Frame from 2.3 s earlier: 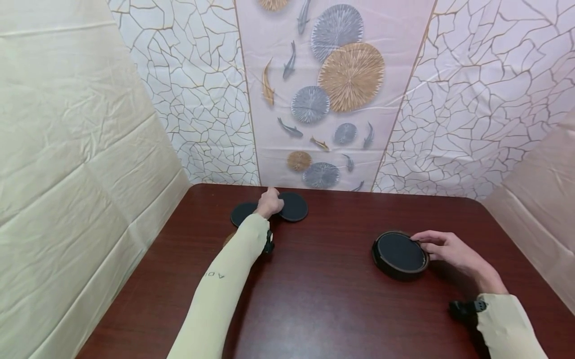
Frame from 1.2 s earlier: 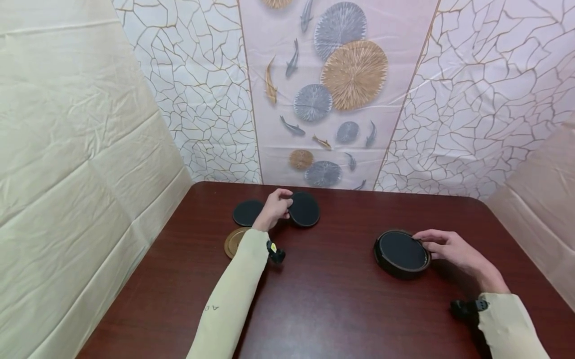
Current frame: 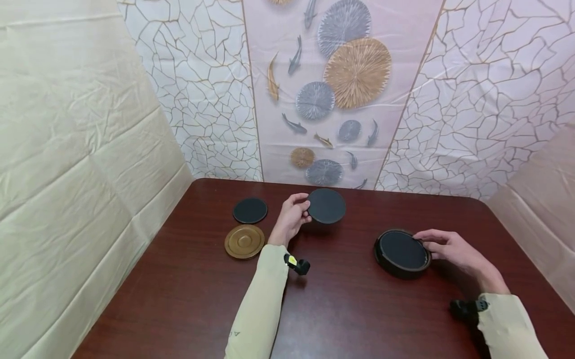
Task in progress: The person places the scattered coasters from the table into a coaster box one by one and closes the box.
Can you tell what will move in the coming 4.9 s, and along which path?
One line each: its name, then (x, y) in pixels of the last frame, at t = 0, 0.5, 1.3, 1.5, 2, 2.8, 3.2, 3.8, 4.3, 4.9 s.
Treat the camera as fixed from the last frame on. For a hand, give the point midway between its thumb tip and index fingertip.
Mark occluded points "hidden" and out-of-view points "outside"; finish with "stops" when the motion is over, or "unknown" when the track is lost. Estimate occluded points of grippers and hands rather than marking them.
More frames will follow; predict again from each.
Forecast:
black round coaster: (326, 205) (338, 208) (356, 216) (361, 219) (373, 228) (392, 241) (398, 244) (404, 248) stops
left hand: (314, 198) (326, 200) (343, 207) (348, 209) (361, 216) (378, 226) (384, 231) (390, 239) stops

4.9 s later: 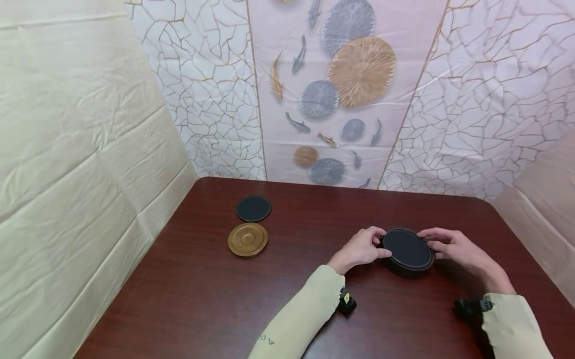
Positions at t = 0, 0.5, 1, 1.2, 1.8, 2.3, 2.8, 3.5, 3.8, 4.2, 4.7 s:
left hand: (392, 243) (381, 232) (357, 215) (351, 212) (316, 196) (284, 195) (258, 197) (249, 204) (250, 205) (251, 208) (248, 202)

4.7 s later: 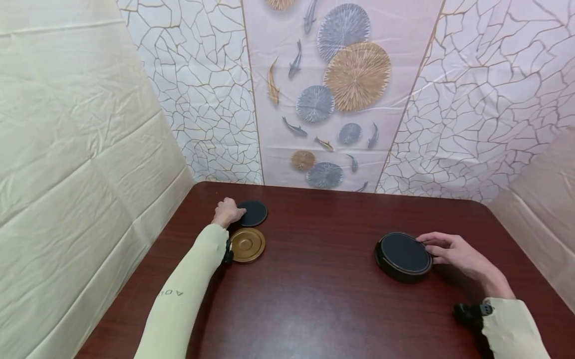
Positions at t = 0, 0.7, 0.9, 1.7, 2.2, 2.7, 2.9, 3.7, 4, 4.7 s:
black round coaster: (252, 213) (252, 213) (251, 211) (254, 209) (260, 209) (276, 209) (282, 210) (305, 214) (311, 214) (333, 219)
left hand: (245, 206) (245, 204) (243, 198) (249, 195) (256, 195) (271, 195) (276, 197) (298, 201) (304, 202) (323, 207)

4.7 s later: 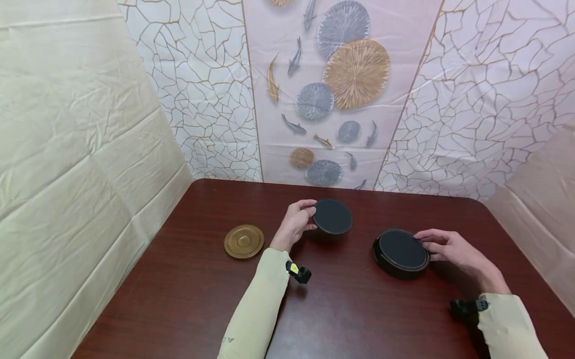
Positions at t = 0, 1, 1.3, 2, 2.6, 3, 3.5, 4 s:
black round coaster: (332, 216) (371, 227) (379, 233) (397, 241) (404, 248) stops
left hand: (322, 204) (359, 213) (367, 219) (384, 227) (388, 234) (386, 232) (382, 229) (368, 223)

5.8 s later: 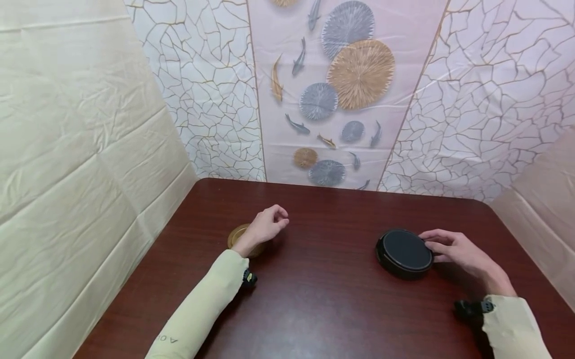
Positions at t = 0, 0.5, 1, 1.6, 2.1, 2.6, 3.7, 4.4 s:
brown round box lid: (238, 235) (238, 235) (248, 240) (248, 241) (248, 239) (253, 238) (264, 234) (294, 230)
left hand: (293, 218) (265, 219) (253, 229) (251, 231) (252, 228) (255, 224) (269, 215) (300, 210)

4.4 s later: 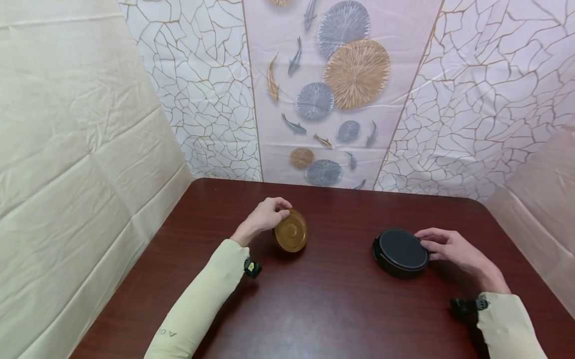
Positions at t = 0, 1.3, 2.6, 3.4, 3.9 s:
brown round box lid: (290, 230) (351, 228) (395, 235) (402, 243) (405, 247)
left hand: (296, 210) (346, 209) (382, 221) (389, 229) (389, 233)

